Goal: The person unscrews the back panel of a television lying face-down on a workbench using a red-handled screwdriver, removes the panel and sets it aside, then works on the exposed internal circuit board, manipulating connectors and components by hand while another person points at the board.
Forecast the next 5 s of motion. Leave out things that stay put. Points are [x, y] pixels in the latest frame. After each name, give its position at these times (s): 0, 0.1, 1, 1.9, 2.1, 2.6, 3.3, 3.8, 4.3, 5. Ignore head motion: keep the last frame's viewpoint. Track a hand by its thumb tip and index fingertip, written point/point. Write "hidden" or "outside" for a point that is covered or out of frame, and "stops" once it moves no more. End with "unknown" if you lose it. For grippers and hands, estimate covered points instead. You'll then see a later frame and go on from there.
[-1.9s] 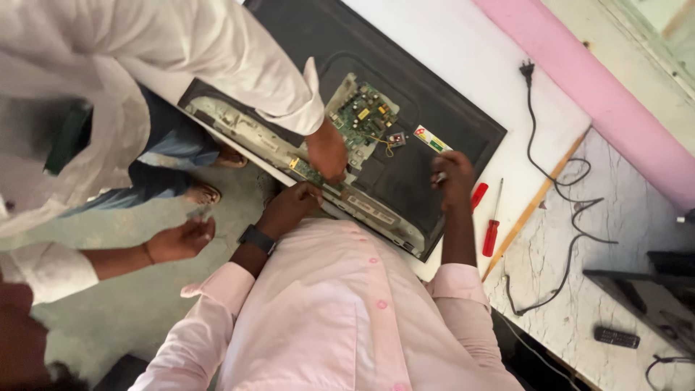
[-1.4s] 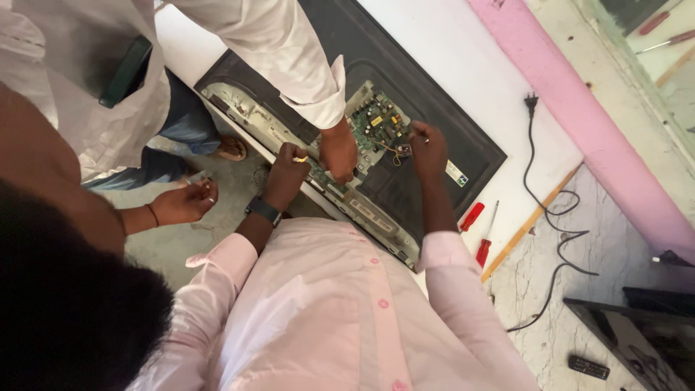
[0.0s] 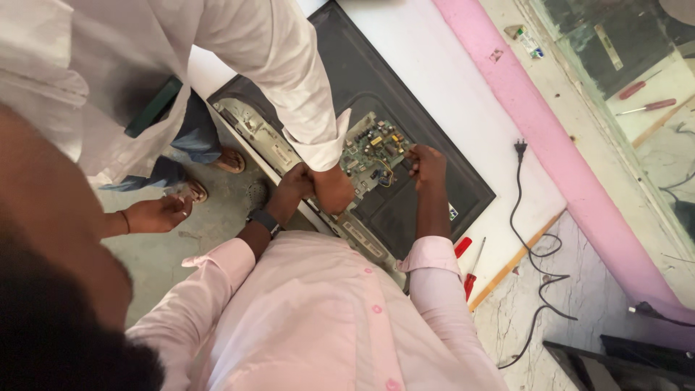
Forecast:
left hand: [316, 184]/[317, 175] [315, 183]/[315, 176] [312, 180]/[316, 187] [273, 217]/[274, 218] [280, 214]/[280, 216] [321, 196]/[317, 198] [320, 190]/[332, 176] [323, 200]/[323, 206] [327, 200]/[328, 211] [331, 198]/[325, 217]
right hand: [413, 142]/[409, 144] [413, 142]/[409, 144] [411, 151]/[406, 153] [419, 212]/[413, 211] [394, 238]/[390, 235] [348, 222]/[354, 217] [334, 209]/[354, 186] [373, 200]/[370, 200] [364, 220]/[362, 218] [365, 219]/[362, 217]

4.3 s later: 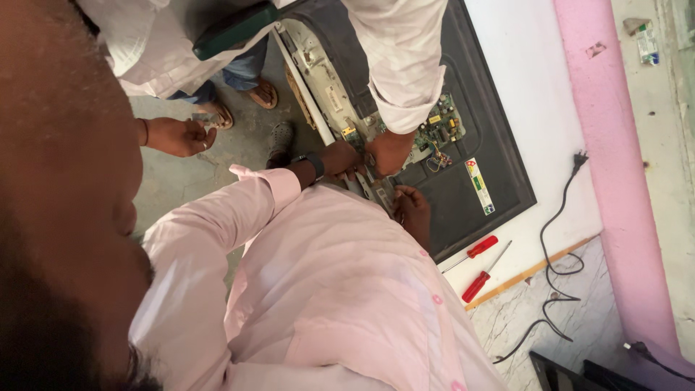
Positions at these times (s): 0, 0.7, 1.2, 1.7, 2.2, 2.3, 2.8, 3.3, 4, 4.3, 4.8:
right hand: [398, 191]/[396, 188] [400, 191]/[397, 188] [400, 190]/[399, 185] [396, 167]/[406, 147] [383, 165]/[374, 145] [382, 164]/[370, 148] [377, 167]/[368, 153] [377, 166]/[371, 154] [379, 166]/[371, 152] [381, 167]/[375, 154] [398, 175]/[402, 153]

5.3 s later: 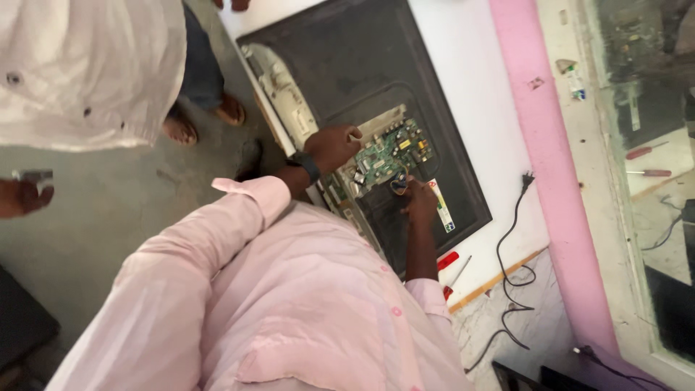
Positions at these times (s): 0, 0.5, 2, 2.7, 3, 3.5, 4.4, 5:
green circuit board: [391, 155] [393, 152] [396, 166] [390, 172] [389, 171] [387, 171] [385, 169] [384, 166]
left hand: [358, 146]/[356, 142] [372, 145]/[370, 141] [365, 167]/[368, 161] [362, 174]/[361, 180] [364, 176]/[361, 182] [361, 176]/[359, 182] [356, 175]/[354, 182] [356, 170]/[355, 176]
right hand: [411, 174]/[408, 178] [389, 176]/[395, 168] [399, 192]/[403, 183] [388, 198]/[394, 191] [390, 199]/[395, 191] [389, 198]/[392, 189] [383, 197]/[389, 189] [382, 192]/[387, 185]

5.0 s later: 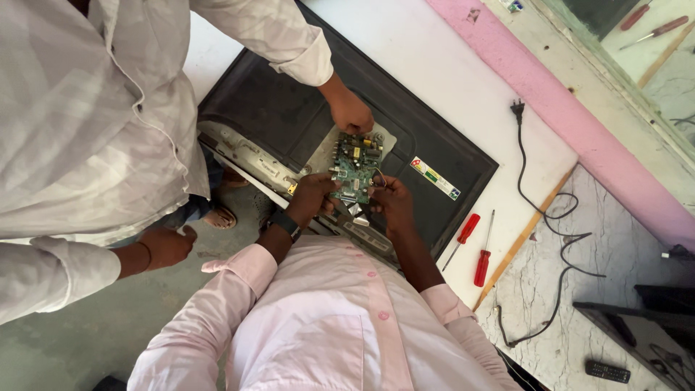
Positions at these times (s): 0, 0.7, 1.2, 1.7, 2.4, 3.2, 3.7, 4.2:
right hand: [371, 190]/[375, 181] [370, 191]/[373, 184] [374, 190]/[379, 182] [379, 146]/[380, 136] [367, 140]/[369, 135] [366, 141]/[367, 138] [384, 134]/[380, 131] [406, 142]/[403, 137]

